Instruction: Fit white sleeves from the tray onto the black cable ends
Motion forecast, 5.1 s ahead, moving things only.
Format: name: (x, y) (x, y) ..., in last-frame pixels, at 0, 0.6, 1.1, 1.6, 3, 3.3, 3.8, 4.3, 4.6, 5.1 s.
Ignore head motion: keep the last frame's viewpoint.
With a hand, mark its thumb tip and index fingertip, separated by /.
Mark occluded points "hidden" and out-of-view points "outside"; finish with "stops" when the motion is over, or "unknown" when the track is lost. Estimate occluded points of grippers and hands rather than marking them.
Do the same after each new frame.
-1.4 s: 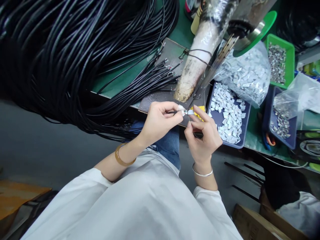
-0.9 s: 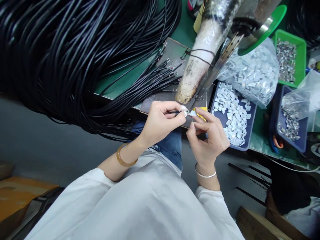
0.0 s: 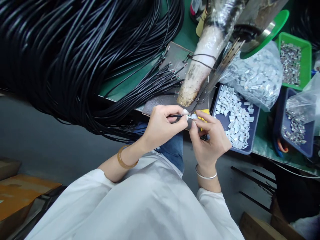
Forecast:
black cable: hidden hidden (146, 107) (186, 128) (177, 128) (174, 122) (176, 118) stops
white sleeve: hidden hidden hidden hidden (200, 124) (192, 125) (192, 118) (192, 117) stops
left hand: (187, 118)/(188, 121) (161, 96)/(158, 90) (153, 108)/(155, 104) (188, 133)/(188, 130) (193, 135)/(191, 133) (188, 126)/(185, 126) (189, 121)/(187, 123) (188, 121)/(186, 123) (188, 119)/(186, 122) (188, 117)/(187, 122)
right hand: (193, 123)/(192, 123) (228, 121)/(232, 126) (228, 122)/(230, 126) (225, 125)/(226, 128) (205, 132)/(202, 129) (194, 134)/(194, 135) (191, 131)/(193, 134) (192, 129)/(192, 133) (194, 129)/(196, 132) (194, 128)/(196, 129)

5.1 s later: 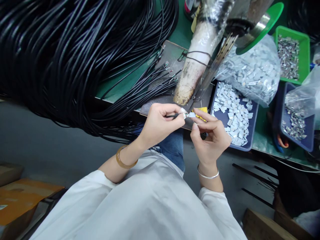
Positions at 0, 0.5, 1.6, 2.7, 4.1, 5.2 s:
black cable: (174, 116) (174, 114) (173, 140) hidden hidden hidden
white sleeve: (192, 115) (193, 112) (186, 145) hidden hidden hidden
black cable: hidden hidden hidden (121, 70) (174, 129) (173, 119)
white sleeve: hidden hidden hidden hidden (187, 124) (190, 117)
left hand: (185, 116)/(185, 121) (185, 115)/(185, 120) (178, 135)/(181, 132) (120, 83)/(121, 74) (194, 136)/(183, 141) (186, 121)/(184, 123)
right hand: (192, 126)/(194, 127) (191, 125)/(193, 127) (234, 136)/(239, 131) (237, 125)/(242, 132) (190, 132)/(188, 130) (188, 129)/(188, 132)

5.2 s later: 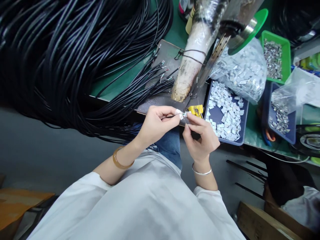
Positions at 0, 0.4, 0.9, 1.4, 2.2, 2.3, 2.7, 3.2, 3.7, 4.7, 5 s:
black cable: (171, 116) (171, 111) (170, 112) (171, 113) (171, 114) (171, 115) (171, 115) (172, 135) hidden hidden hidden
white sleeve: (187, 114) (189, 109) (188, 111) (187, 112) (187, 114) (188, 114) (187, 114) (183, 136) hidden hidden hidden
black cable: hidden hidden hidden hidden hidden hidden hidden hidden (145, 81) (173, 124) (173, 126)
left hand: (183, 117)/(182, 120) (183, 111)/(183, 114) (183, 113)/(182, 115) (182, 114)/(182, 117) (183, 116)/(183, 120) (182, 116)/(182, 120) (182, 116)/(182, 120) (170, 135)/(178, 132) (152, 82)/(149, 82) (191, 130)/(179, 135) (190, 129)/(179, 135)
right hand: (186, 126)/(186, 128) (188, 123)/(188, 124) (187, 121)/(188, 122) (187, 120)/(188, 120) (187, 122)/(189, 124) (188, 122)/(189, 122) (185, 125)/(187, 126) (228, 130)/(240, 122) (217, 108)/(225, 113) (186, 125)/(184, 124) (186, 128)/(184, 126)

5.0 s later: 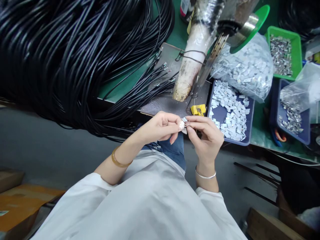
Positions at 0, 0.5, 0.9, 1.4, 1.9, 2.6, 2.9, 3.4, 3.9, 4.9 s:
black cable: (175, 125) (173, 121) (171, 115) (173, 113) (173, 109) (173, 109) (174, 115) (172, 115) (172, 128) hidden
white sleeve: (184, 120) (196, 115) (190, 114) (188, 113) (191, 108) (191, 108) (190, 115) (188, 114) (183, 130) hidden
left hand: (191, 128)/(181, 134) (188, 127)/(185, 126) (187, 117)/(185, 119) (186, 115)/(184, 118) (185, 110)/(184, 113) (184, 110)/(185, 114) (184, 116)/(185, 120) (182, 116)/(184, 119) (174, 123)/(175, 121) (166, 153)/(172, 152)
right hand: (188, 127)/(185, 125) (200, 125)/(198, 122) (193, 125)/(193, 124) (189, 125)/(188, 126) (189, 120)/(188, 119) (189, 118)/(189, 117) (190, 123)/(191, 124) (187, 123)/(189, 124) (239, 125)/(247, 117) (222, 112)/(222, 116)

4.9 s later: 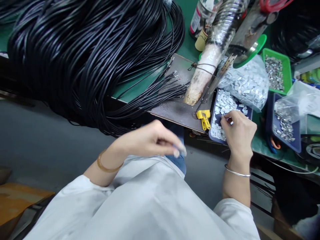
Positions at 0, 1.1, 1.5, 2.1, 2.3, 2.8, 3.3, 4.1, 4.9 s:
black cable: (173, 146) (182, 119) (186, 129) (182, 123) (183, 125) (183, 128) (181, 125) (182, 122) (183, 114)
white sleeve: hidden hidden hidden (194, 122) (194, 122) (193, 124) (204, 121) (199, 123) (198, 113)
left hand: (178, 150)/(183, 150) (194, 122)/(186, 121) (196, 134)/(195, 135) (198, 126)/(188, 130) (200, 130)/(187, 136) (199, 136)/(189, 139) (195, 129)/(193, 128) (196, 124)/(193, 126) (194, 114)/(192, 118)
right hand: (225, 118)/(224, 121) (229, 121)/(229, 124) (224, 122)/(222, 125) (197, 128)/(196, 127) (195, 128)/(195, 127) (194, 132)/(194, 130) (208, 129)/(206, 126) (208, 125)/(209, 126) (197, 124)/(198, 123)

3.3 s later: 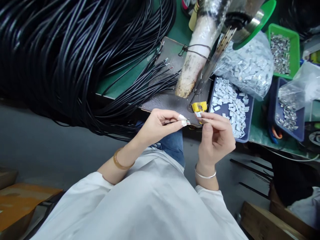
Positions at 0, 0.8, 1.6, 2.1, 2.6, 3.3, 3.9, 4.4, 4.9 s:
black cable: (174, 121) (175, 117) (175, 108) (175, 109) (175, 106) (174, 111) stops
white sleeve: (198, 115) (194, 117) (193, 106) (193, 107) (194, 104) (191, 110) (193, 106) stops
left hand: (189, 125)/(187, 124) (190, 119)/(187, 121) (188, 107)/(186, 112) (188, 109)/(185, 114) (188, 107)/(186, 113) (186, 113)/(186, 116) (187, 109)/(187, 112) stops
right hand: (203, 124)/(201, 121) (203, 119)/(205, 120) (192, 118)/(193, 117) (192, 118)/(194, 117) (192, 117)/(193, 117) (191, 119)/(192, 118) (192, 115)/(193, 114) stops

